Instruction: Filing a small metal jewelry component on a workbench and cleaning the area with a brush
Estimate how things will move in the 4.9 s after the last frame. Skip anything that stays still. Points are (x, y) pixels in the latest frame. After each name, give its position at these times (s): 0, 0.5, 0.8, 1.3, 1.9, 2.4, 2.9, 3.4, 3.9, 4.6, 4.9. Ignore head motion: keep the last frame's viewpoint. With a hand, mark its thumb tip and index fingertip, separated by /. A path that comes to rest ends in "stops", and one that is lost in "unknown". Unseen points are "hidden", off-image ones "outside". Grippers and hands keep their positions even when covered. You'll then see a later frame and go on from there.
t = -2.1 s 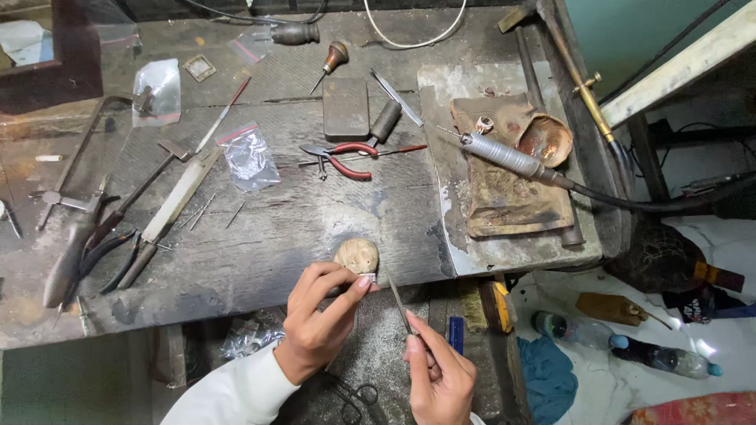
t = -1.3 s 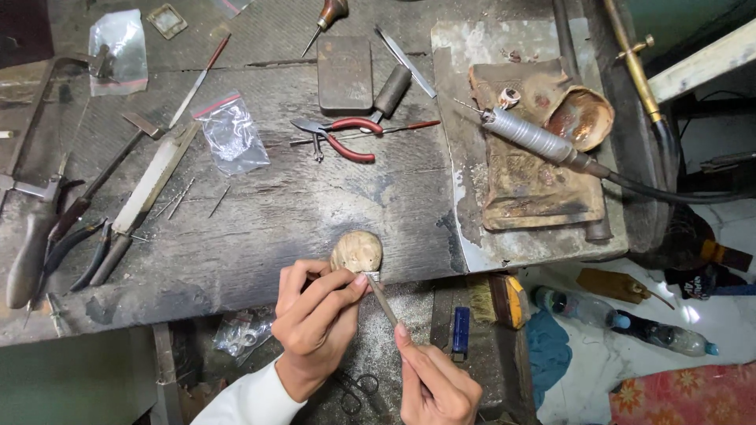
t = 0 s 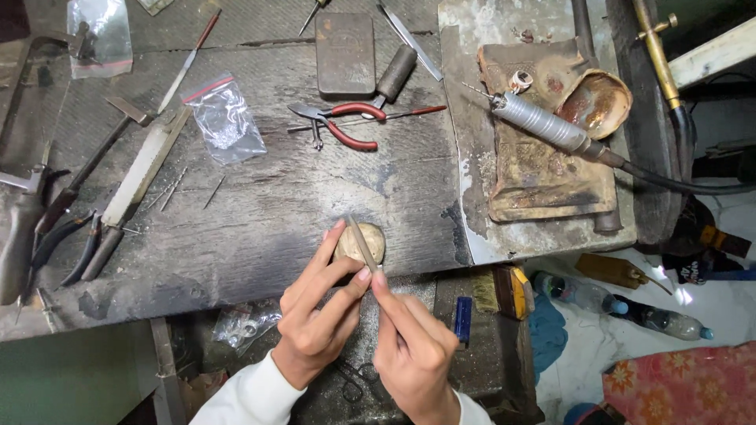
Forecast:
small metal file with red handle: (374, 269) (383, 293) (376, 275) (401, 302) (388, 304) (373, 266) (374, 268) (388, 275) (383, 273) (396, 317) (373, 265)
right hand: (387, 295)/(375, 277) (385, 319)/(385, 301) (385, 307)/(380, 284) (408, 329)/(407, 309) (395, 330)/(389, 312) (385, 295)/(372, 276) (385, 297)/(373, 277) (394, 305)/(392, 285) (395, 300)/(386, 279) (400, 340)/(401, 323) (390, 293)/(375, 273)

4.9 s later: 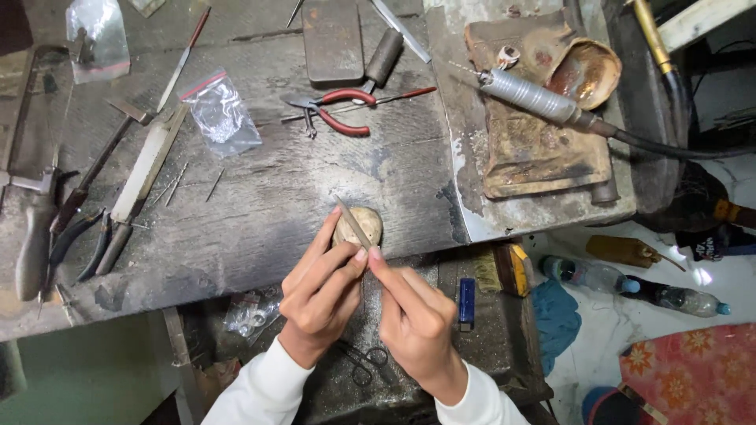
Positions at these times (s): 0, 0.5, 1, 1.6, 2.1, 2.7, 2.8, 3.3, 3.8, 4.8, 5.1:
small metal file with red handle: (369, 246) (369, 248) (379, 255) (379, 257) (373, 251) (417, 260) (428, 266) (415, 252) (406, 252) (401, 262) (401, 264)
small silver ring: (369, 251) (369, 253) (369, 252) (369, 255) (367, 254) (372, 254) (373, 255) (378, 218) stops
left hand: (353, 267)/(359, 257) (358, 269)/(359, 259) (355, 262)/(359, 258) (366, 264)/(359, 262) (363, 263)/(360, 263) (375, 260)/(365, 246) (376, 261)/(368, 256) (374, 232)/(383, 210) (376, 219)/(386, 217) stops
right hand: (387, 272)/(371, 252) (380, 274)/(369, 258) (388, 279)/(379, 270) (392, 285)/(382, 262) (388, 278)/(375, 256) (419, 290)/(421, 262) (439, 294)/(435, 269) (427, 282)/(424, 253) (415, 281)/(416, 255) (405, 289)/(404, 270) (407, 292)/(406, 272)

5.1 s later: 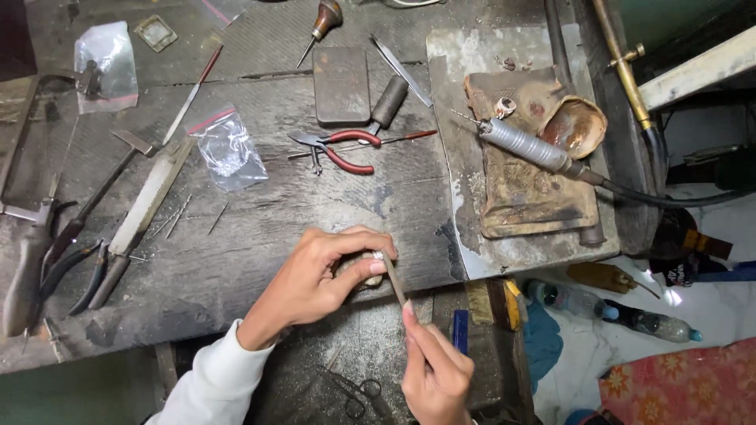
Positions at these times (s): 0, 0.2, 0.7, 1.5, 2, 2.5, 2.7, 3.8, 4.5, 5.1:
small metal file with red handle: (402, 301) (384, 250) (386, 255) (386, 254) (409, 267) (406, 270) (401, 294) (411, 289) (402, 293) (400, 289)
left hand: (385, 262)/(391, 262) (386, 264)/(392, 257) (388, 263)/(395, 259) (391, 263)/(395, 262) (392, 268)/(397, 258) (390, 266)/(395, 261) (390, 266)/(397, 259) (372, 248)/(386, 227) (374, 255)/(389, 241) (372, 253)/(386, 245)
right hand: (407, 329)/(407, 309) (397, 284)/(390, 256) (394, 285)/(391, 262) (395, 285)/(392, 263) (413, 302)/(418, 274) (410, 305)/(415, 283) (401, 321)/(404, 301) (421, 324)/(431, 290) (412, 326)/(419, 294) (406, 314)/(406, 288)

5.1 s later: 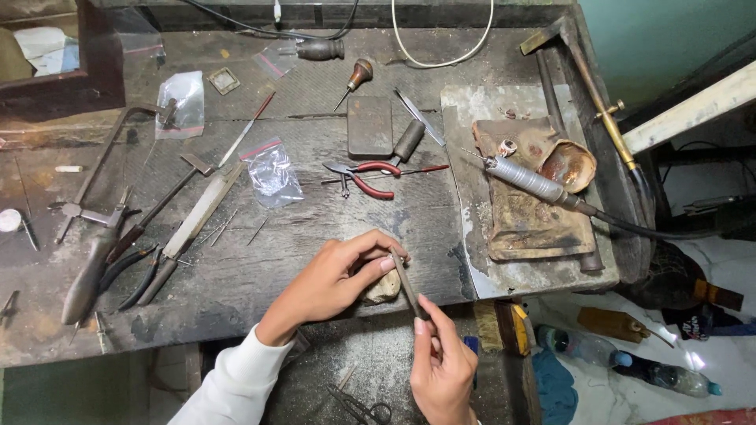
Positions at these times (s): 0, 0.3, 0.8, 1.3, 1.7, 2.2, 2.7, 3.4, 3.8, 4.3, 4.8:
small metal file with red handle: (413, 302) (412, 300) (413, 301) (415, 303) (413, 301) (427, 299) (413, 298) (413, 297) (412, 291) (415, 299) (403, 271)
right hand: (419, 325)/(419, 302) (420, 323)/(421, 298) (419, 325)/(419, 306) (423, 327)/(421, 306) (420, 328)/(421, 305) (433, 327)/(433, 303) (417, 321)/(419, 303) (420, 314)/(416, 301) (421, 310)/(415, 297) (424, 320)/(419, 304) (418, 292)/(405, 275)

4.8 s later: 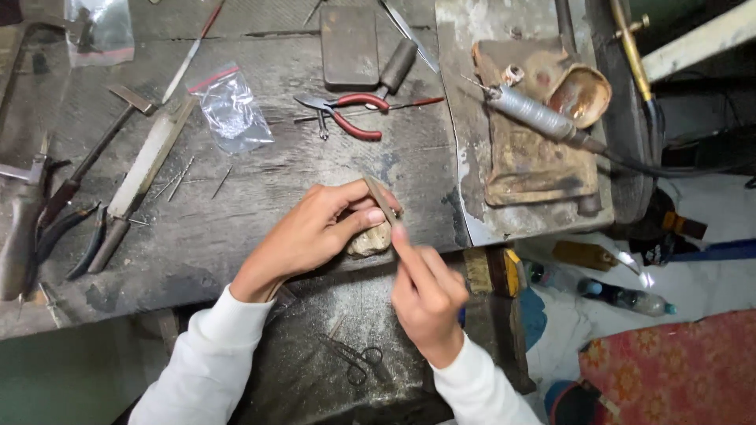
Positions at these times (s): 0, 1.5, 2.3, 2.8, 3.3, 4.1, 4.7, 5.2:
small metal file with red handle: (395, 224) (394, 227) (417, 251) (403, 237) (412, 261) (397, 221) (408, 249) (412, 253)
left hand: (383, 214)/(394, 214) (383, 216)/(396, 212) (400, 225)/(404, 218) stops
right hand: (411, 247)/(397, 229) (407, 251)/(398, 236) (425, 282)/(426, 258) (407, 266)/(410, 244) (414, 286)/(419, 264) (410, 247)/(405, 228) (412, 277)/(415, 256) (416, 278)/(420, 257)

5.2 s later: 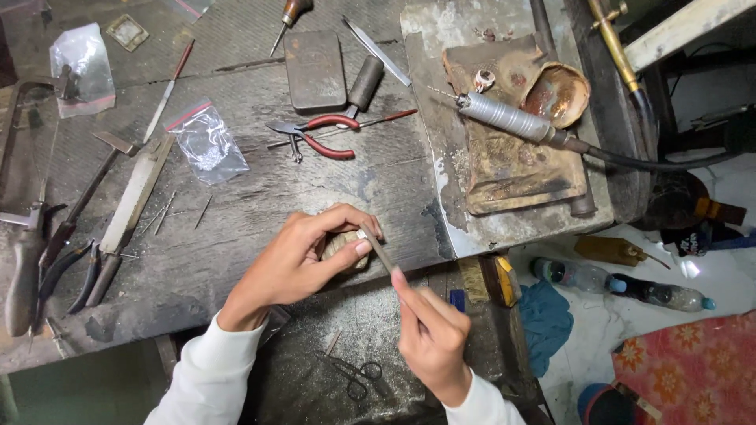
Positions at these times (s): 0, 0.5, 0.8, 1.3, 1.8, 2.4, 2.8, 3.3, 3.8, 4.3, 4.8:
small metal file with red handle: (391, 268) (375, 245) (407, 264) (386, 262) (394, 277) (377, 253) (393, 275) (390, 275) (384, 262) (401, 226) (396, 257)
small silver ring: (363, 235) (367, 235) (365, 235) (361, 233) (362, 235) (360, 235) (361, 233) (360, 234) (361, 234) (360, 241) (351, 376)
left hand: (367, 245)/(378, 236) (365, 237)/(372, 237) (368, 245)/(373, 234) (367, 245)/(373, 236) (368, 245)/(377, 234) (367, 244)/(370, 245) (365, 244)/(374, 233) (365, 245)/(374, 234) (367, 245)/(374, 241) (372, 255)/(367, 233) (359, 377)/(332, 365)
right hand: (398, 293)/(397, 272) (387, 266)/(378, 250) (419, 294)/(417, 271) (396, 288)/(392, 269) (406, 298)/(400, 280) (391, 275)/(383, 258) (402, 297)/(401, 277) (399, 296)/(396, 280) (396, 285)/(389, 265) (421, 241)/(407, 224) (491, 302)/(516, 300)

